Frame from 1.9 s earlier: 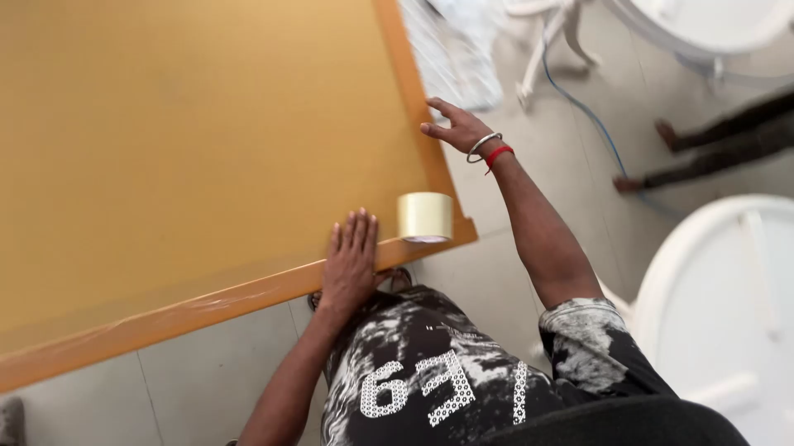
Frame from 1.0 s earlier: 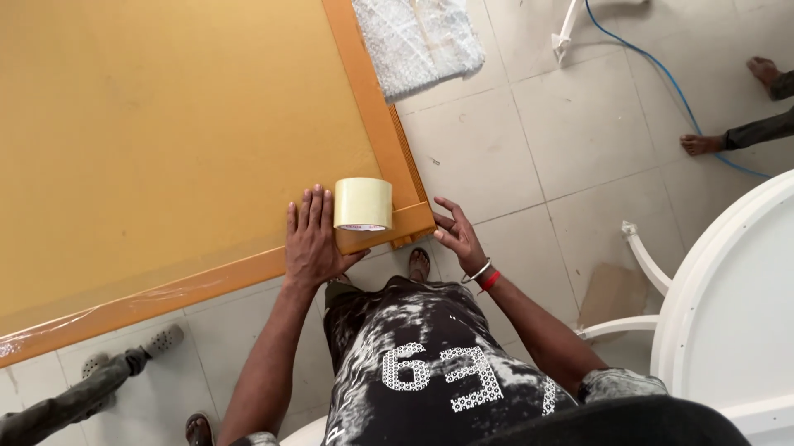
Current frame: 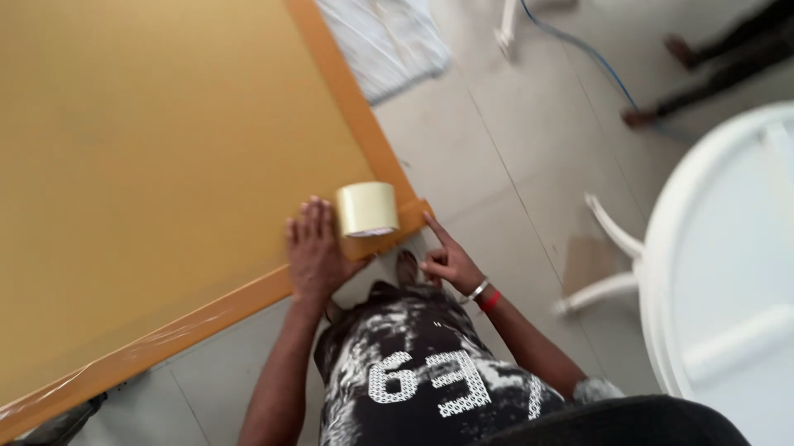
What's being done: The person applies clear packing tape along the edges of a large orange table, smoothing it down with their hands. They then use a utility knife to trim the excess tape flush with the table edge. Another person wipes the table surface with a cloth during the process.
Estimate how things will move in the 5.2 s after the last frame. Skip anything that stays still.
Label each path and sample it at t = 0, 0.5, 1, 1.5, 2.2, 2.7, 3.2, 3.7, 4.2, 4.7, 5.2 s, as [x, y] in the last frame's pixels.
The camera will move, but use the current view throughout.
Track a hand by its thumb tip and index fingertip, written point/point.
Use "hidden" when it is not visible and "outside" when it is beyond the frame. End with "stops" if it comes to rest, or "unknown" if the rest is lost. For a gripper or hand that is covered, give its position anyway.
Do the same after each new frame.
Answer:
right hand: [421, 266]/[429, 213] [426, 251]/[425, 196] [433, 251]/[425, 197] [442, 270]/[432, 216] [430, 255]/[435, 224] [432, 223]/[434, 221] [431, 222]/[432, 223] [430, 216]/[434, 221] [433, 210]/[425, 202] [429, 187]/[409, 175] [449, 220]/[447, 228]

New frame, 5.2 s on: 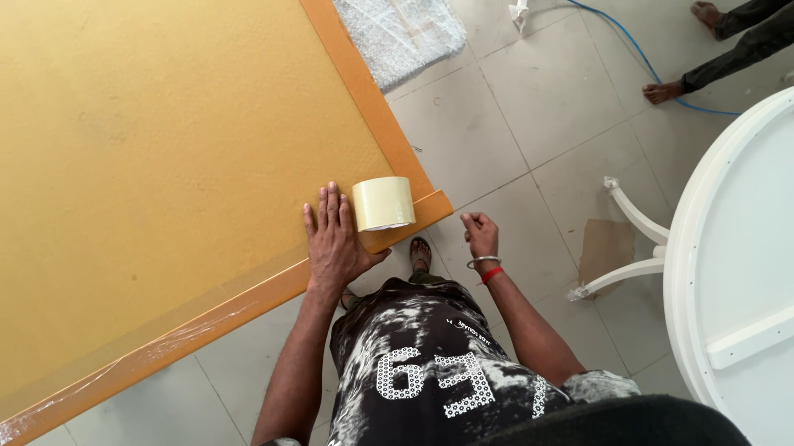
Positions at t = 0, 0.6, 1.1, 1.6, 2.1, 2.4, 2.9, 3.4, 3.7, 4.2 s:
clear packing tape roll: [383, 203] [383, 203] [383, 203] [383, 203] [383, 203] [383, 203] [383, 203] [386, 210] [400, 200] [380, 212]
left hand: [390, 250]/[342, 198] [389, 252]/[340, 197] [385, 246]/[340, 197] [387, 245]/[340, 197] [390, 250]/[343, 198] [392, 250]/[343, 198] [393, 250]/[340, 198] [385, 258]/[347, 222] [390, 264]/[361, 226] [395, 253]/[339, 217]
right hand: [466, 214]/[464, 223] [423, 233]/[421, 223] [402, 262]/[380, 236] [393, 278]/[380, 258] [463, 292]/[464, 288] [450, 286]/[453, 283] [407, 199]/[411, 167] [370, 206]/[369, 200] [404, 183]/[386, 184] [394, 184]/[373, 148]

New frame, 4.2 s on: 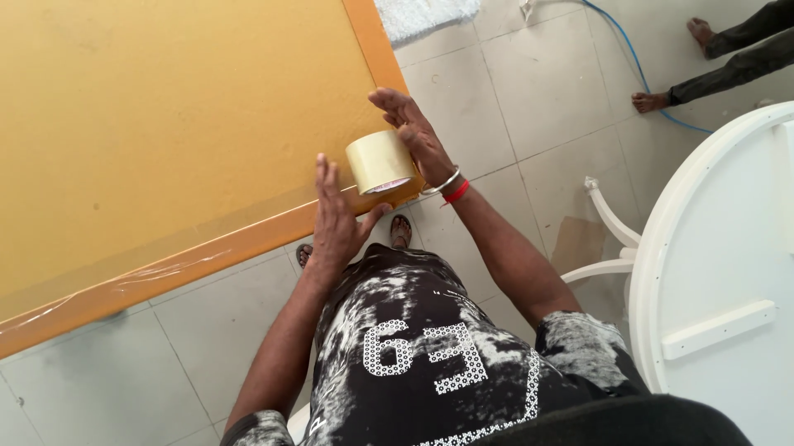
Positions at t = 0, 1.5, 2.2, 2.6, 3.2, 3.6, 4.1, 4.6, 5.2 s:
clear packing tape roll: [380, 162] [390, 159] [398, 157] stops
left hand: [389, 210]/[335, 164] [156, 259]/[147, 259] [95, 280]/[90, 287] [130, 268]/[68, 276] [203, 272]/[204, 258] [147, 281]/[145, 277] [194, 278]/[184, 272] [7, 315]/[13, 319] outside
right hand: [402, 127]/[381, 90] [406, 131]/[391, 119] [190, 264]/[171, 252] [250, 248]/[236, 229] [248, 244]/[236, 225] stops

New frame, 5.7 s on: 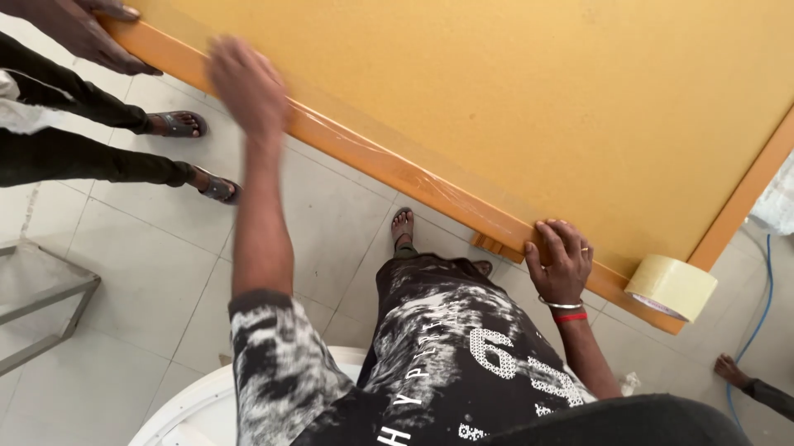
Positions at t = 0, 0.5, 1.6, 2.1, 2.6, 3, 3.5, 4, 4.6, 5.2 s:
left hand: [254, 52]/[238, 40] [300, 92]/[295, 95] [514, 221]/[516, 211] [512, 220]/[514, 210] [513, 220]/[515, 212] [519, 221]/[520, 213] [336, 118]/[323, 119] [453, 182]/[450, 181] [466, 200]/[437, 152] [477, 199]/[454, 152]
right hand: [528, 245]/[540, 228] [528, 245]/[540, 228] [575, 250]/[586, 250] [589, 277]/[596, 277] [577, 281]/[588, 279] [555, 281]/[565, 275] [582, 245]/[586, 251] [579, 244]/[582, 250] [577, 240]/[581, 246] [579, 249]/[583, 251]

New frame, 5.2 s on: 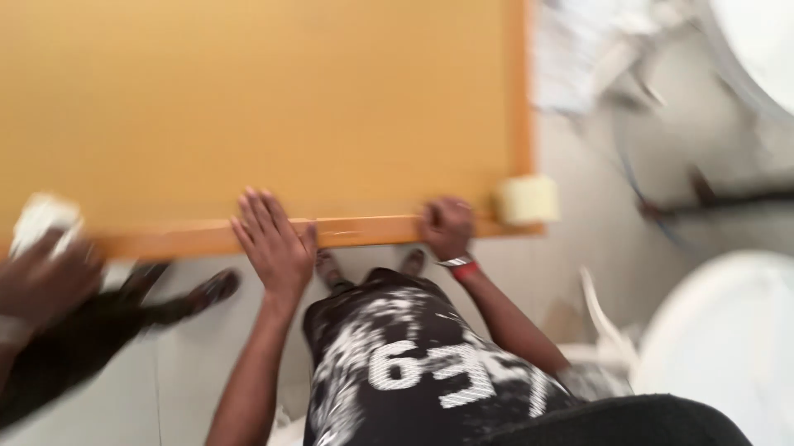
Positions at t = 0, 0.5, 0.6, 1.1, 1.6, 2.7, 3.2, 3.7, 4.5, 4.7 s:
clear packing tape roll: [527, 201] [520, 196] [518, 197] [520, 202] [541, 212] [583, 252] [421, 209] [194, 162] [91, 124] [107, 103]
left hand: [313, 222]/[264, 194] [474, 223]/[475, 198] [481, 199]/[482, 190] [500, 186]/[501, 181] [524, 191]/[521, 185] [541, 248]/[540, 204] [353, 200]/[324, 162] [147, 151]/[138, 141] outside outside
right hand: [425, 212]/[430, 211] [514, 175]/[523, 160] [506, 180]/[525, 163] [511, 197]/[516, 185] [527, 192]/[532, 188] [591, 229]/[584, 227] [427, 194]/[417, 193] [161, 150]/[148, 130] [51, 122]/[29, 72] [85, 102]/[63, 80]

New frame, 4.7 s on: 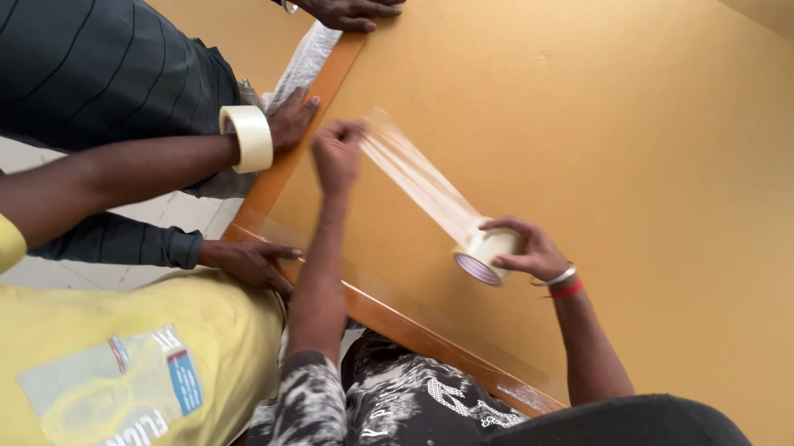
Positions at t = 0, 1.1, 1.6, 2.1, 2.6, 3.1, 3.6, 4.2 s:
clear packing tape roll: [488, 251] [344, 166] [209, 53] [220, 59] [268, 85] [357, 163] [344, 155] [338, 165]
left hand: [364, 123]/[362, 131] [295, 131]/[285, 132] [331, 178]/[340, 198] [338, 191]/[357, 210] [338, 198]/[362, 216] [326, 210]/[357, 224] [206, 216]/[254, 198] [227, 226]/[253, 219]
right hand: [492, 261]/[484, 230] [358, 163]/[360, 149] [199, 2]/[204, 27] [206, 21]/[224, 37] [261, 21]/[277, 55] [358, 159]/[378, 130] [346, 153]/[359, 136] [336, 158]/[346, 159]

